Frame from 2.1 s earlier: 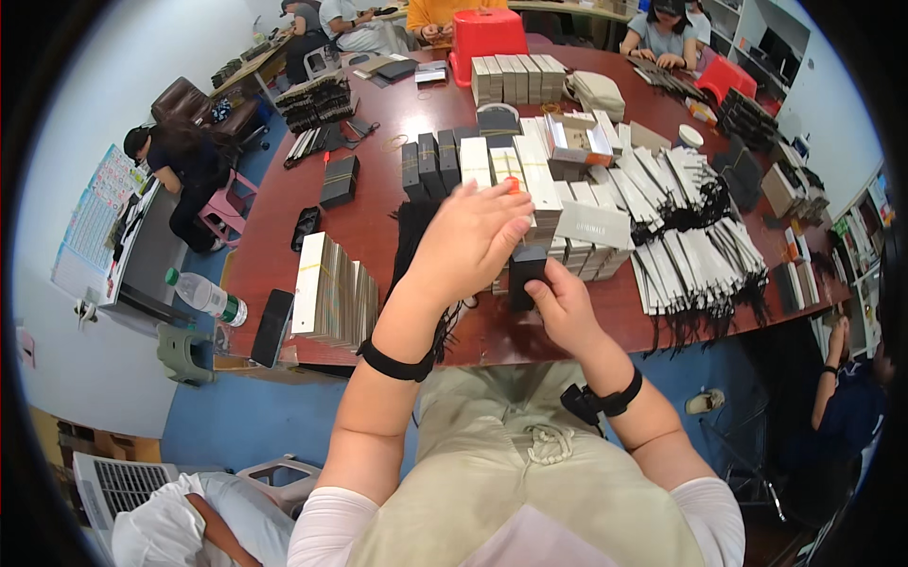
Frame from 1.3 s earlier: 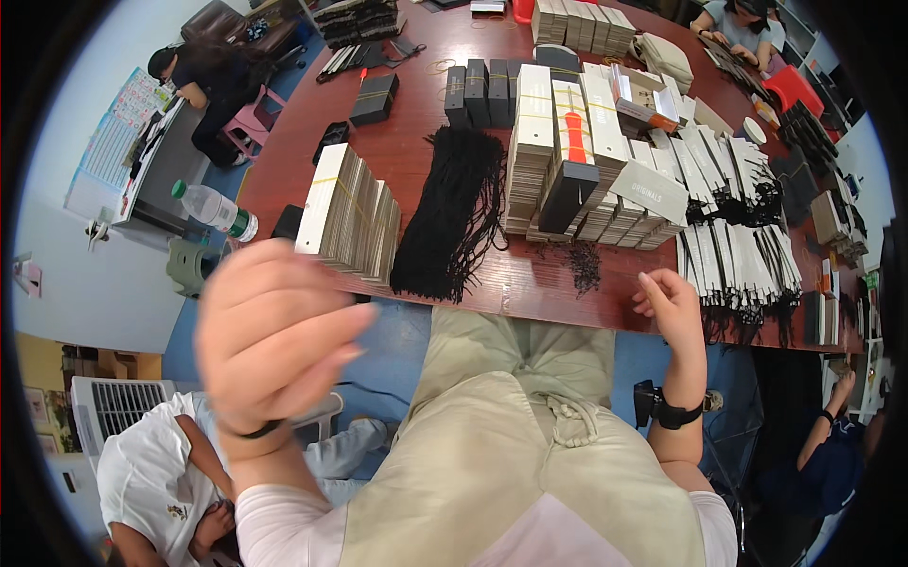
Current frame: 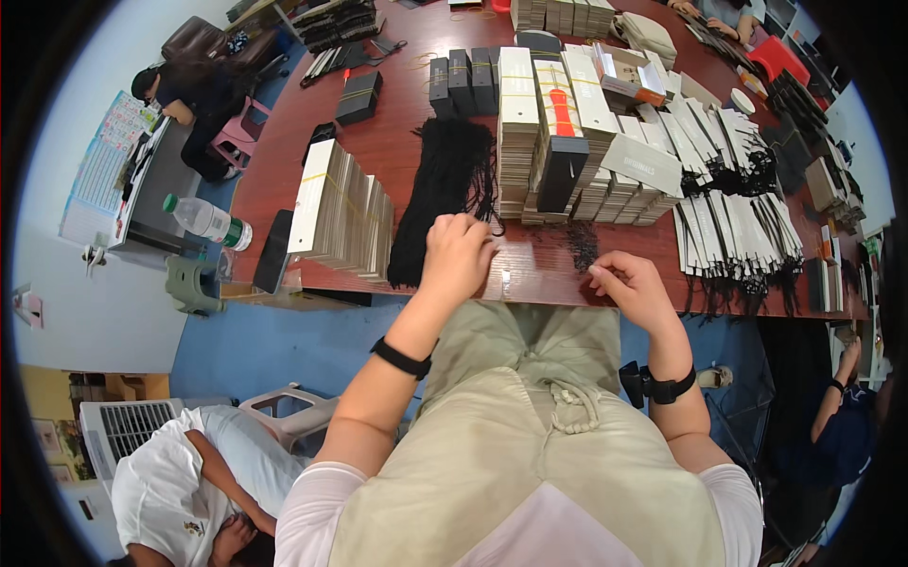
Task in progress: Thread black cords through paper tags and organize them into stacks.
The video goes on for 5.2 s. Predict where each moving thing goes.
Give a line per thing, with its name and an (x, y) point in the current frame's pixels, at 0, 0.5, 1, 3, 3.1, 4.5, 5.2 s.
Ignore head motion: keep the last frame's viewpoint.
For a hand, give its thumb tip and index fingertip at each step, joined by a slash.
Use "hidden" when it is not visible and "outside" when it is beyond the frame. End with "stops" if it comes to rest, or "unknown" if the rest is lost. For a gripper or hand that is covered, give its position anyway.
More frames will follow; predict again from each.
black cord: hidden (469, 229) (483, 256) (536, 279) (537, 279) (546, 253) (555, 260)
left hand: (494, 248)/(488, 236) (457, 217)/(454, 212) (485, 232)/(481, 212) (540, 287)/(539, 312) (540, 287)/(539, 313) (539, 260)/(541, 267) (538, 265)/(539, 268)
right hand: (595, 271)/(594, 274) (579, 271)/(579, 276) (491, 259)/(496, 262) (544, 282)/(531, 275) (544, 283)/(531, 276) (607, 234)/(613, 229) (577, 255)/(590, 248)

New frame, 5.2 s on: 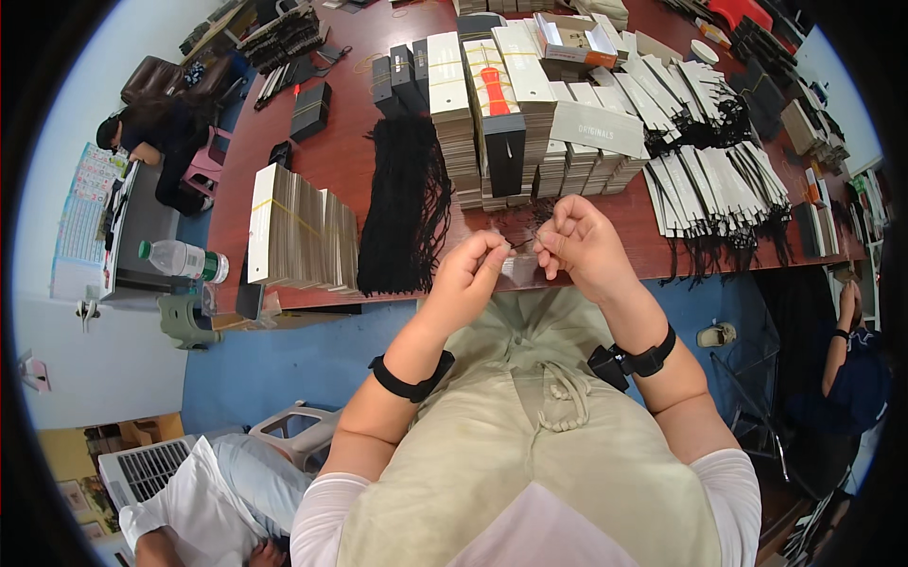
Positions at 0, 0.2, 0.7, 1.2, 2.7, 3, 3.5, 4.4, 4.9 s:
black cord: (521, 244) (519, 245) (517, 244) (519, 245) (523, 259) (527, 261) (515, 263) (522, 246) (525, 243)
left hand: (503, 252)/(506, 255) (504, 251)/(506, 253) (501, 247)/(506, 251) (503, 248)/(507, 252) (518, 262)/(522, 269) (513, 268)/(513, 275) (510, 247)/(509, 238) (513, 262)/(510, 249) (507, 261)/(510, 247)
right hand: (542, 236)/(556, 226) (538, 237)/(553, 229) (533, 239)/(547, 238) (533, 238)/(547, 236) (529, 253)/(526, 249) (553, 241)/(550, 239) (515, 276)/(515, 270) (532, 244)/(537, 238) (534, 241)/(542, 237)

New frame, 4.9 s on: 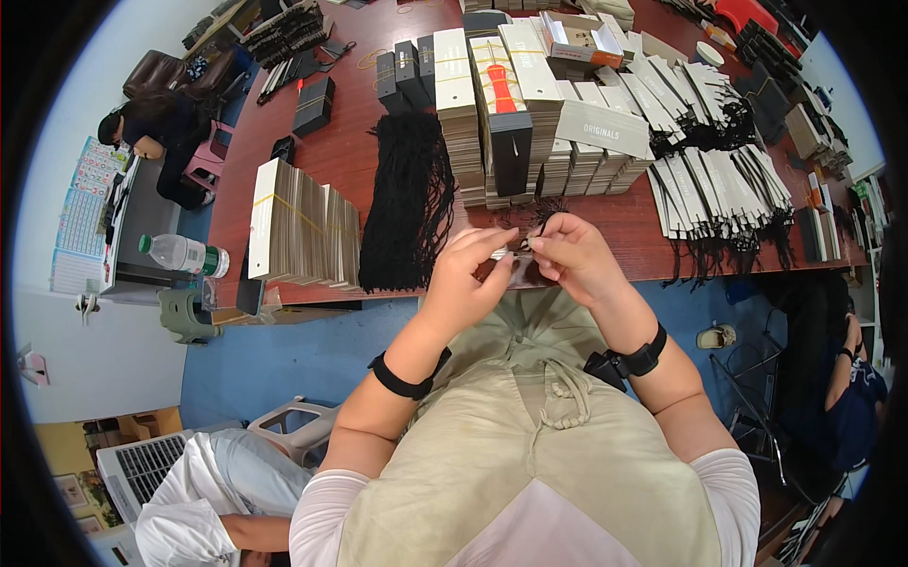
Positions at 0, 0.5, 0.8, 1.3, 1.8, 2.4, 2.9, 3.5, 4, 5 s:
grey ORIGINALS paper tag: (604, 129) (604, 129) (604, 129) (604, 129) (604, 129) (604, 129) (604, 129) (604, 129) (600, 127) (525, 179)
black cord: (528, 242) (532, 238) (540, 237) (524, 243) (520, 257) (518, 257) (519, 259) (523, 241) (511, 235) (526, 154)
left hand: (509, 260)/(512, 246) (510, 253)/(508, 247) (506, 246)/(509, 241) (506, 251)/(508, 243) (501, 261)/(509, 254) (500, 264)/(506, 258) (514, 262)/(516, 265) (518, 248)/(521, 260) (512, 256)/(522, 272) (505, 184)/(524, 196)
right hand: (536, 241)/(545, 236) (532, 249)/(540, 247) (537, 253)/(544, 249) (546, 239)/(549, 232) (532, 265)/(527, 255) (535, 263)/(528, 257) (534, 264)/(529, 260) (531, 282)/(535, 273) (614, 149)/(620, 130) (535, 205)/(541, 189)

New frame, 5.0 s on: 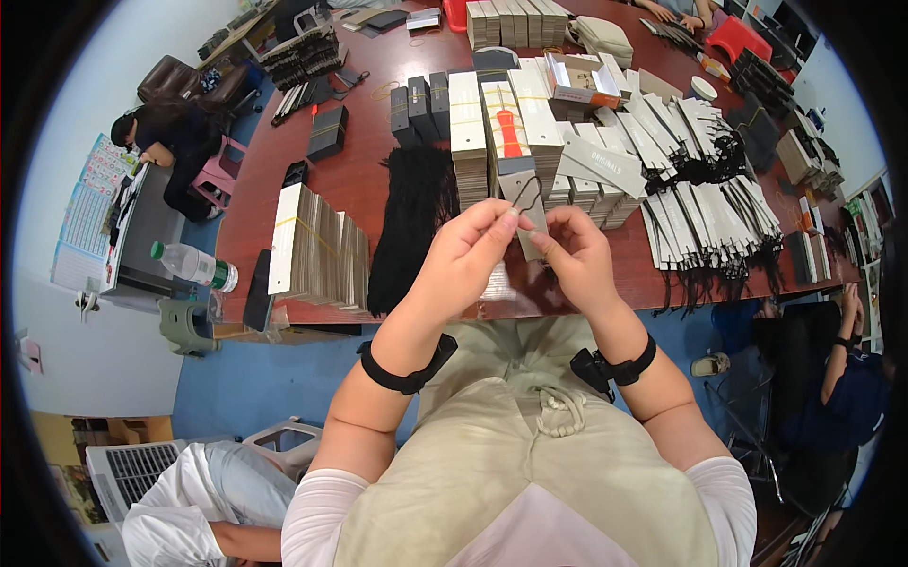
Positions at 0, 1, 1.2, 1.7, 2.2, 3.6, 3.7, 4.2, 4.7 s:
grey ORIGINALS paper tag: (526, 215) (530, 196) (523, 212) (491, 245) (503, 252) (503, 298) (496, 291) (491, 291) (483, 284)
black cord: (528, 193) (505, 225) (501, 229) (509, 214) (521, 230) (501, 260) (506, 264) (510, 260) (519, 268)
left hand: (508, 220)/(525, 231) (493, 242)/(502, 258) (490, 248)/(501, 261) (489, 257)/(503, 264) (477, 259)/(492, 257) (508, 299)/(505, 267) (518, 300)/(513, 270) (512, 300)/(508, 268) (502, 295)/(499, 252)
right hand: (535, 239)/(540, 224) (543, 209)/(558, 197) (535, 233)/(549, 221) (505, 214)/(507, 215) (548, 202)/(540, 213) (505, 263)/(489, 248) (509, 264)/(494, 247) (511, 265)/(505, 254) (545, 256)/(532, 238)

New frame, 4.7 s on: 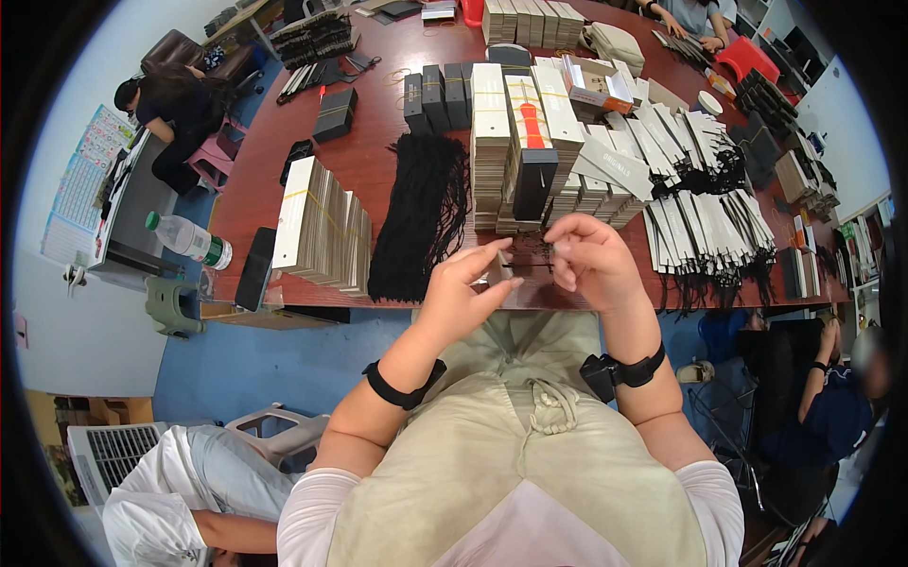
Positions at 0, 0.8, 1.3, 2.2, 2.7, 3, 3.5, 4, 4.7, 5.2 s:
grey ORIGINALS paper tag: (495, 272) (503, 283) (513, 283) (543, 280) (691, 238) (657, 242) stops
black cord: (529, 259) (552, 249) (531, 269) (551, 274) (683, 303) (665, 296) stops
black cord: hidden hidden hidden hidden hidden hidden (450, 273) (471, 275) (474, 290) (494, 306)
left hand: (508, 286)/(508, 243) (517, 299)/(520, 253) (529, 299)/(529, 257) (526, 299)/(541, 256) (464, 265)/(455, 256) (467, 279)/(462, 269) (449, 264)/(440, 262) (461, 281)/(457, 271) (442, 223)/(463, 226) (444, 226)/(464, 230)
right hand: (556, 249)/(544, 231) (609, 224)/(598, 227) (591, 223)/(585, 225) (549, 269)/(556, 262) (698, 276)/(695, 276) (674, 270)/(680, 267) (659, 250)/(667, 246) (492, 288)/(489, 271) (504, 344)/(500, 340) (528, 326)/(526, 326)

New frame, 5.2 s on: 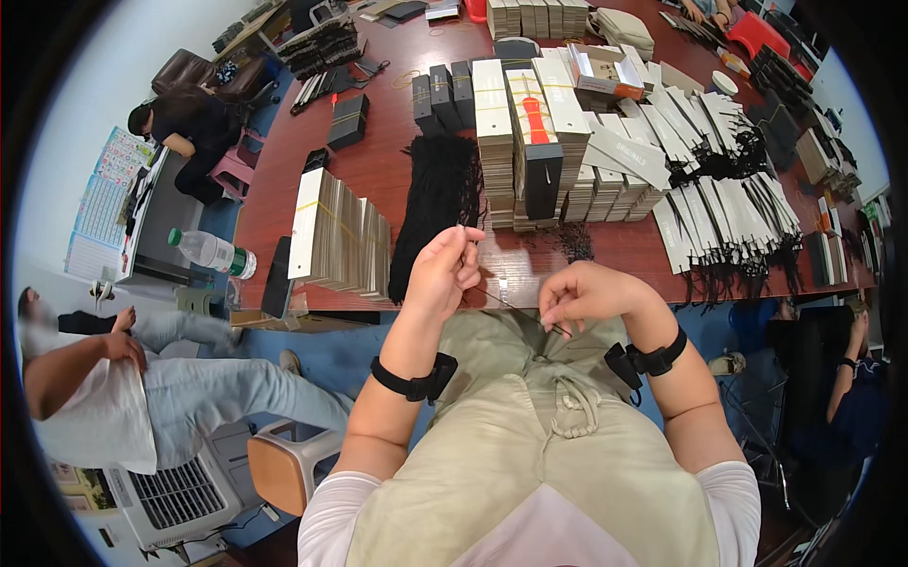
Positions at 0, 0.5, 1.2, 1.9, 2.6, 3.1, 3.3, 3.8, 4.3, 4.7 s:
black cord: (514, 306) (526, 260) (530, 248) (535, 268) (536, 280) stops
black paper tag: (542, 187) (542, 187) (542, 187) (542, 187) (542, 187) (553, 210) (559, 205) (553, 204) (549, 206) (557, 193)
left hand: (459, 227)/(480, 231) (516, 271)/(530, 274) (521, 252)/(527, 226) (531, 264)/(536, 268) (532, 263)/(535, 261) (534, 269)/(536, 265) (534, 266)/(537, 264) (535, 272)/(538, 267) (529, 264)/(534, 264) (532, 265)/(534, 261)
right hand: (549, 325)/(547, 325) (535, 258)/(531, 254) (535, 262)/(535, 257) (583, 280)/(582, 275) (563, 255)/(558, 255) (562, 256)/(558, 256) (561, 257)/(557, 257) (557, 257)/(553, 258) (549, 263)/(544, 254) (550, 265)/(547, 261)

